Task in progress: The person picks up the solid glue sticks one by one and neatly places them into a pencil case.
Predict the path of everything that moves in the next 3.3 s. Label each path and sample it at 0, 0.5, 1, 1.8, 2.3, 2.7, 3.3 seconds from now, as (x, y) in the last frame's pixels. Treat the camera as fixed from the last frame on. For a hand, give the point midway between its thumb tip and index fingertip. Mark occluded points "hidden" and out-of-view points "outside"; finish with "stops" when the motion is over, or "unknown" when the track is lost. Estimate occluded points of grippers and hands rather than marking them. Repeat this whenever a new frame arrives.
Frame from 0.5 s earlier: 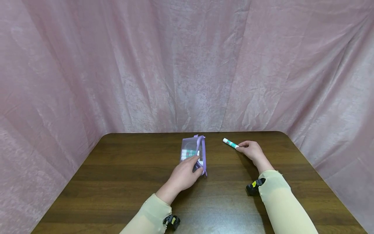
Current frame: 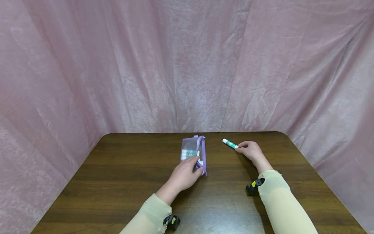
green and white glue stick: (230, 144) (231, 144) (231, 143) (226, 143) (219, 144) (213, 145) (204, 147)
right hand: (235, 149) (235, 147) (236, 146) (231, 146) (224, 146) (218, 147) (209, 147)

